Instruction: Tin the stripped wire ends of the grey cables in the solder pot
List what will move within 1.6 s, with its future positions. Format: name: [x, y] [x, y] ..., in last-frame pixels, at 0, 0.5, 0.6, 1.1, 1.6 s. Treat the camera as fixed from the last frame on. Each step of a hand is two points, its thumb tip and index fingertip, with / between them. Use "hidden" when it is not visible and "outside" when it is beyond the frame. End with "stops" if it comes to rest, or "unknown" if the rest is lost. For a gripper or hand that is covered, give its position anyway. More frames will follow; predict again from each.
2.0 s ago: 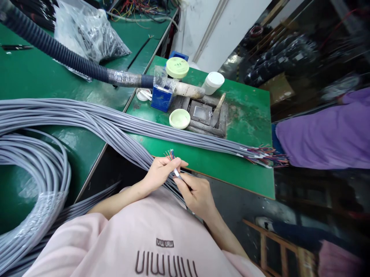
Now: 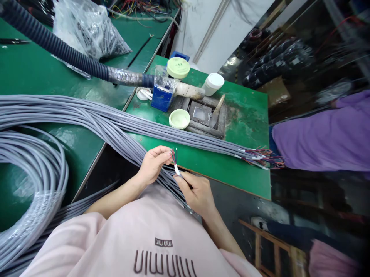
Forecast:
grey cable with stripped wire ends: [179, 173] [183, 171] [184, 171] [208, 179] [202, 167]
left hand: [174, 152]/[171, 153] [175, 152]/[173, 155] [176, 153]/[174, 155] [178, 151]/[176, 149] [170, 146]/[172, 145]
right hand: [177, 176]/[180, 189] [181, 174]/[175, 173] [181, 173]/[175, 167] [187, 144]/[186, 149] [181, 117]/[181, 120]

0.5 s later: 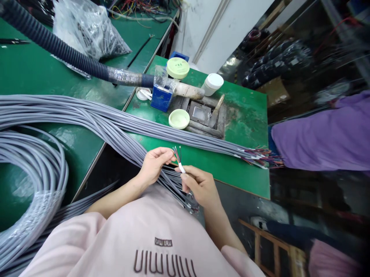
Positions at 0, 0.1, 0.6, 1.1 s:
grey cable with stripped wire ends: [183, 171] [184, 171] [207, 178] [202, 167]
left hand: [175, 152]/[172, 155] [175, 153]/[173, 155] [177, 151]/[176, 148] [170, 146]/[172, 145]
right hand: [181, 173]/[174, 173] [180, 172]/[175, 166] [186, 144]/[186, 148] [181, 117]/[180, 119]

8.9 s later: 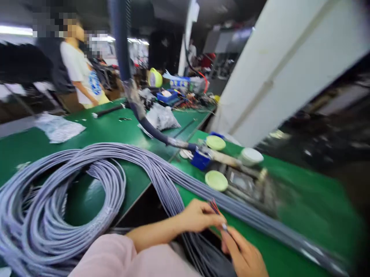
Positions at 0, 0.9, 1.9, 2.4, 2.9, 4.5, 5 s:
grey cable with stripped wire ends: [224, 229] [227, 225] [225, 222] [224, 222] [222, 220] hidden hidden
left hand: [227, 223]/[224, 225] [216, 208]/[213, 206] [216, 208]/[214, 207] [215, 205]/[214, 204] [218, 204]/[215, 203] unknown

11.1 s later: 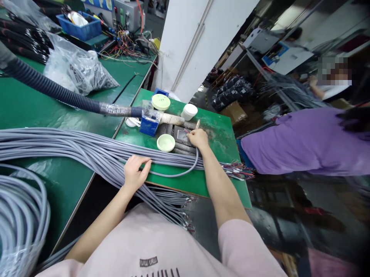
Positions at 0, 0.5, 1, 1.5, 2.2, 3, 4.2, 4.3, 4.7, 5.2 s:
grey cable with stripped wire ends: [186, 172] [186, 172] [192, 189] [196, 199] [186, 198] [180, 192] [174, 200] [175, 205] stops
left hand: [150, 161]/[151, 161] [150, 161]/[151, 161] [150, 161]/[151, 162] [156, 165]/[156, 166] [169, 163]/[167, 162] [177, 176]/[182, 174] [176, 180]/[177, 184] [176, 179]/[177, 184] [176, 180]/[176, 185] [177, 185]/[175, 187]
right hand: [188, 135]/[188, 137] [189, 135]/[188, 138] [189, 145]/[190, 153] [186, 157]/[187, 165] [169, 161]/[169, 169] [179, 171]/[174, 167] [174, 166]/[178, 178] [175, 164]/[179, 176] [174, 167]/[173, 171] [182, 161]/[182, 169]

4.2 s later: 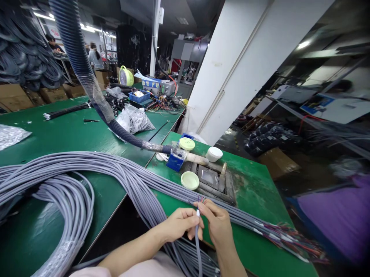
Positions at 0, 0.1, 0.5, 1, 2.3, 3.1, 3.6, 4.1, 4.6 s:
grey cable with stripped wire ends: [197, 242] [198, 248] [197, 248] [197, 250] [200, 243] [196, 235] [204, 227] [209, 212] [203, 207]
left hand: [200, 216]/[201, 226] [200, 215]/[200, 225] [200, 216]/[199, 225] [200, 222]/[198, 228] [198, 213]/[193, 220] [192, 206]/[192, 213] [187, 198]/[192, 204] [170, 195]/[172, 191] [170, 196]/[172, 190]
right hand: [198, 202]/[202, 217] [198, 201]/[203, 216] [197, 203]/[196, 207] [206, 198]/[206, 207] [195, 200]/[191, 200] [200, 199]/[197, 200] [198, 215]/[191, 207] [214, 175]/[209, 175] [199, 169]/[196, 170]

